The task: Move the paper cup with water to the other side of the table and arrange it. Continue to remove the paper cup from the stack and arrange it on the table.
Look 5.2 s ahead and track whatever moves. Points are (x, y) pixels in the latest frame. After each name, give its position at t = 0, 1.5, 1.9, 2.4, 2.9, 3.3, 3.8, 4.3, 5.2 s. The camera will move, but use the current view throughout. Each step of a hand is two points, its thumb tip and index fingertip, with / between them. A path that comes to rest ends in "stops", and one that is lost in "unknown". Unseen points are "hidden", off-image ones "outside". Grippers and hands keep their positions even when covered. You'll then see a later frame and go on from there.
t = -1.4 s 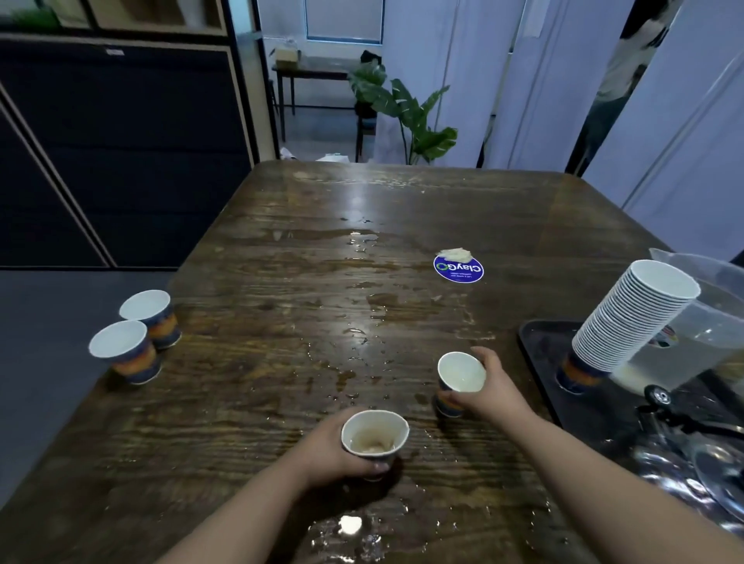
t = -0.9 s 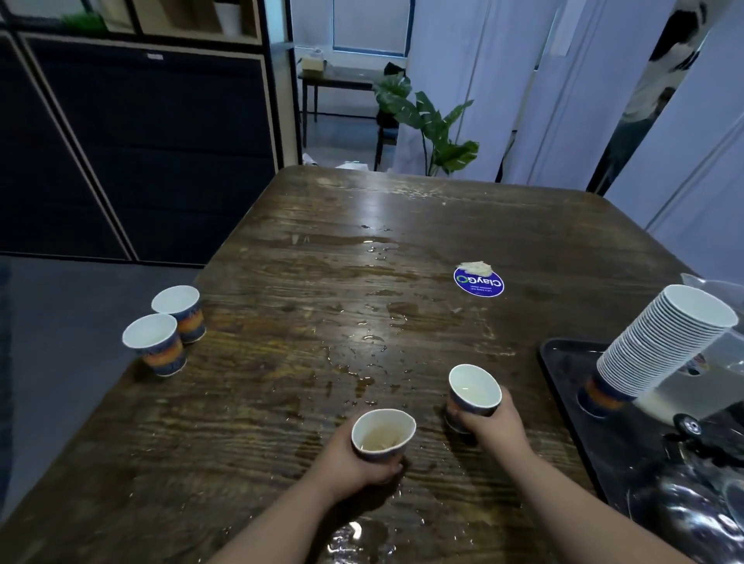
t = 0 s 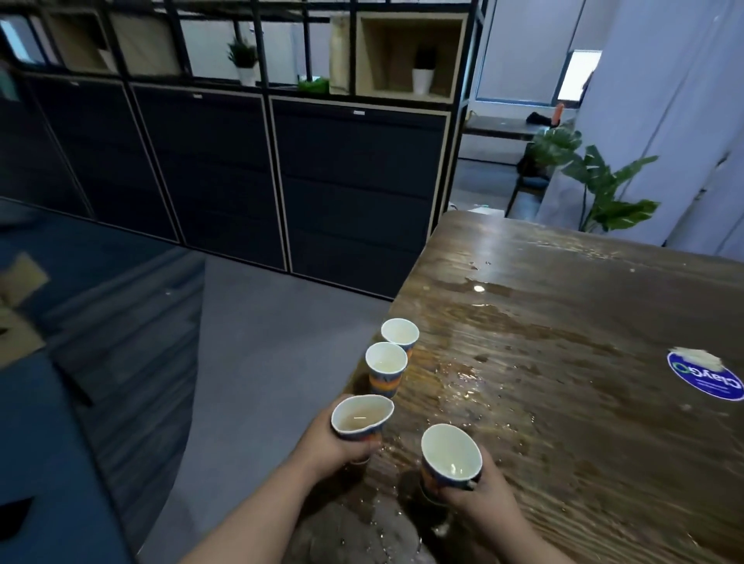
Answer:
paper cup with brownish water: (362, 423) (368, 397) stops
paper cup with clear water: (449, 462) (348, 449) (347, 450) (346, 449) (348, 451) (349, 445) (349, 442) (351, 425) (351, 425)
short stack of paper cups: hidden hidden hidden hidden hidden (364, 383) (350, 393) hidden hidden
left hand: (375, 450)/(368, 411) (316, 403)/(331, 392) (313, 396)/(349, 405) (320, 381)/(360, 394) (314, 454)/(338, 424) (336, 477)/(349, 440) (305, 445)/(336, 422) (440, 337)/(447, 328) outside
right hand: (428, 502)/(447, 446) (355, 499)/(367, 446) (383, 440)/(391, 415) (379, 398)/(355, 417) (367, 483)/(361, 452) (348, 483)/(354, 445) (365, 483)/(363, 443) (494, 418)/(495, 423) outside

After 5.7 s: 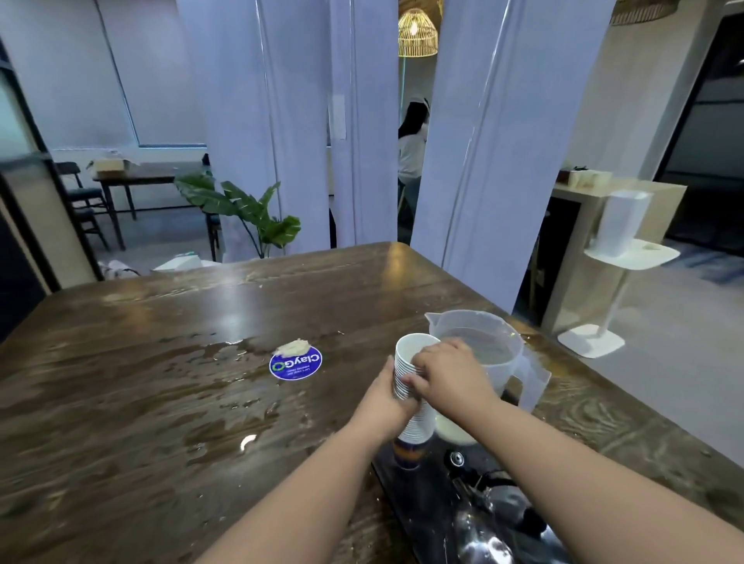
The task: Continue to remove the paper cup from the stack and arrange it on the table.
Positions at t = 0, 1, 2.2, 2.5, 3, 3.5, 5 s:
left hand: (424, 398)/(416, 366) (322, 456)/(288, 340) outside/(63, 530) outside/(123, 544) outside outside/(87, 563) outside
right hand: (401, 372)/(418, 372) (291, 380)/(308, 401) (175, 555)/(182, 523) outside outside outside outside

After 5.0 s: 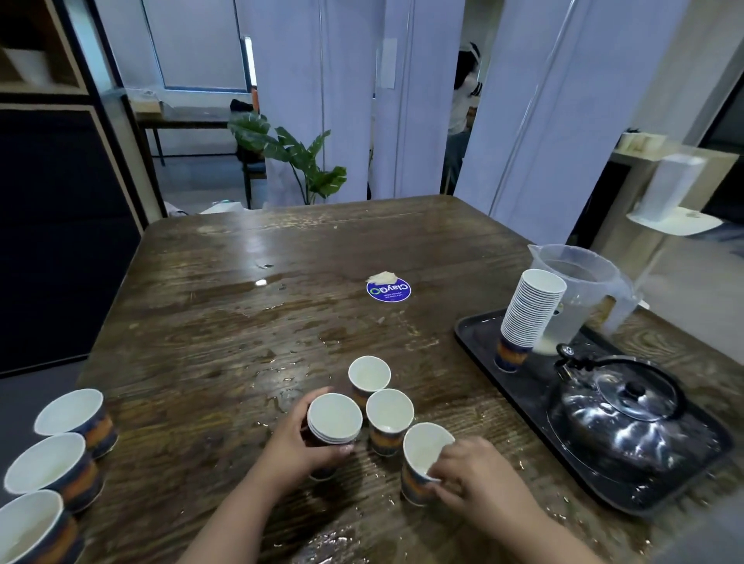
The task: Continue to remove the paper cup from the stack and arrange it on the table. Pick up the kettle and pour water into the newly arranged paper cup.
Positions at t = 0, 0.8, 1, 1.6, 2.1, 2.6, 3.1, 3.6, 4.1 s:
short stack of paper cups: (332, 430) (362, 435) (372, 442) (340, 420) (331, 439) (331, 454) (351, 441) stops
orange and blue paper cup: hidden (374, 414) (383, 421) (495, 461) (460, 514) (458, 519) (452, 496) stops
left hand: (353, 463)/(336, 398) (379, 467)/(380, 398) (384, 473)/(391, 406) (355, 450)/(349, 386) (346, 470)/(337, 408) (347, 490)/(335, 414) (446, 366)/(439, 334) (588, 362)/(588, 333) (622, 362)/(622, 359)
right hand: (429, 492)/(437, 489) (378, 446)/(378, 438) (389, 450)/(397, 454) (492, 469)/(502, 476) (452, 542)/(461, 527) (455, 511)/(471, 521) (601, 398)/(607, 418) (668, 391)/(684, 368) (655, 381)/(661, 394)

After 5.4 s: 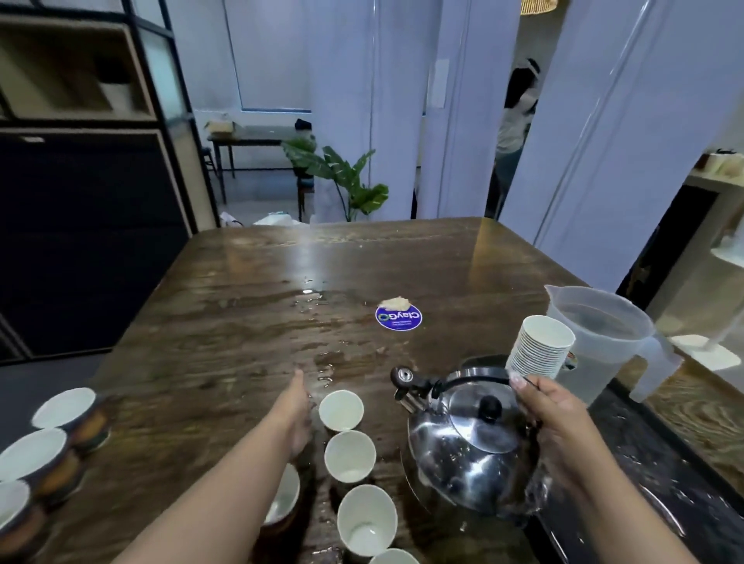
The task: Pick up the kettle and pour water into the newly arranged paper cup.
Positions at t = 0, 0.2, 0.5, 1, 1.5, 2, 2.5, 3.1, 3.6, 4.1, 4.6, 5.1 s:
steel kettle: (477, 444) (445, 425) (421, 413) (425, 414) (425, 418) (438, 453) (446, 465) (448, 475) (470, 493) (482, 508) stops
left hand: (304, 370)/(328, 395) (308, 378)/(333, 403) (312, 379)/(338, 404) (313, 377)/(333, 404) (315, 387)/(343, 410) (314, 410)/(346, 430) (315, 416)/(344, 438) (318, 423)/(350, 444) (322, 457)/(347, 468) (329, 460)/(362, 479) (327, 458)/(364, 483) (329, 473)/(367, 499)
right hand: (508, 380)/(496, 386) (466, 366)/(471, 382) (426, 355)/(452, 377) (415, 355)/(439, 372) (418, 363)/(438, 380) (429, 393)/(458, 404) (433, 402)/(457, 413) (441, 417)/(472, 428) (473, 438)/(499, 437) (466, 447)/(496, 461) (465, 448)/(495, 459) (461, 455)/(492, 467)

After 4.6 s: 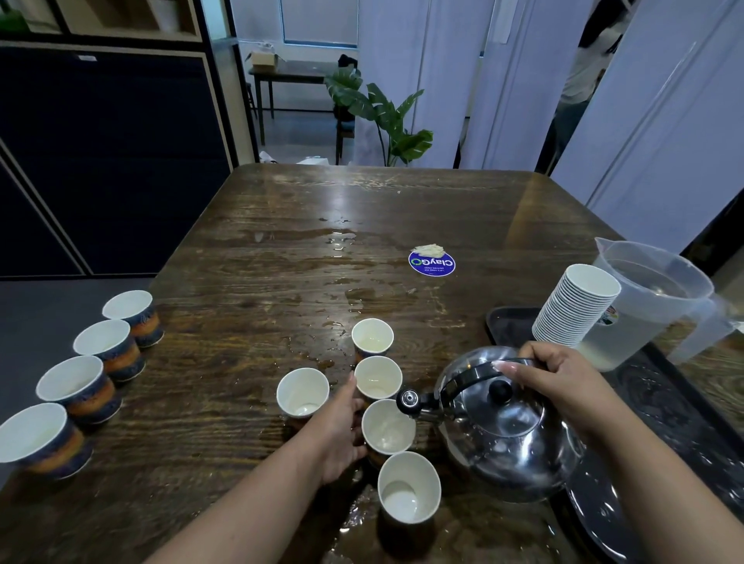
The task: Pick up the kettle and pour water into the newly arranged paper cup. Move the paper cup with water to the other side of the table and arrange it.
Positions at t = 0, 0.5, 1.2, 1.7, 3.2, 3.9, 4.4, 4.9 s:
steel kettle: (505, 421) (505, 425) (521, 461) (532, 472) (614, 477) (708, 459) (685, 461) (669, 453)
left hand: (358, 371)/(389, 398) (359, 384)/(390, 412) (364, 401)/(393, 423) (364, 401)/(391, 425) (571, 402)/(587, 366) (687, 399)/(695, 401) (666, 407)/(669, 409) (496, 330)/(502, 313)
right hand: (496, 369)/(524, 382) (490, 374)/(520, 388) (543, 424)/(556, 422) (523, 428)/(543, 437) (637, 418)/(656, 440) outside (724, 407)/(743, 452) (701, 381)/(729, 371)

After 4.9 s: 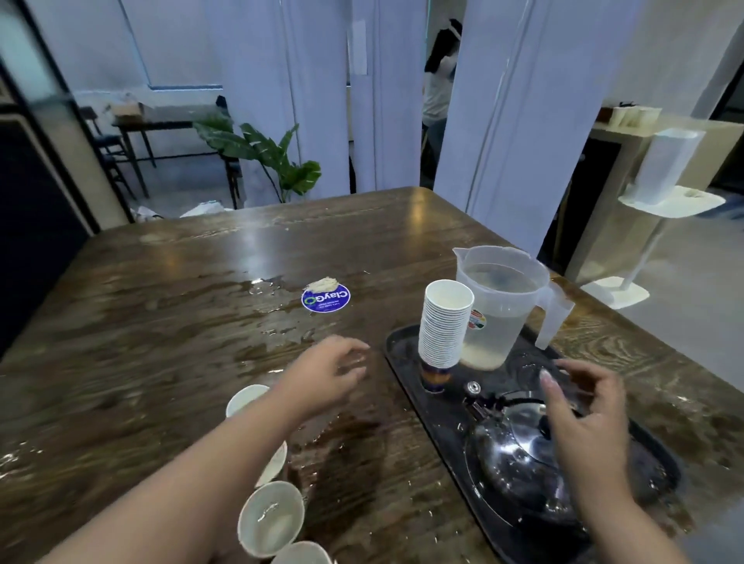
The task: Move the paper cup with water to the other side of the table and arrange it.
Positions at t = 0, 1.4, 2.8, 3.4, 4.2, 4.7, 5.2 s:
orange and blue paper cup: (246, 401) (263, 411) (35, 472) outside outside outside outside
orange and blue paper cup: (273, 463) (258, 462) outside outside outside outside outside
left hand: (365, 371)/(370, 349) (236, 482)/(254, 419) outside outside outside outside outside
right hand: (537, 378)/(552, 364) (274, 424)/(240, 393) outside/(17, 431) outside outside outside outside

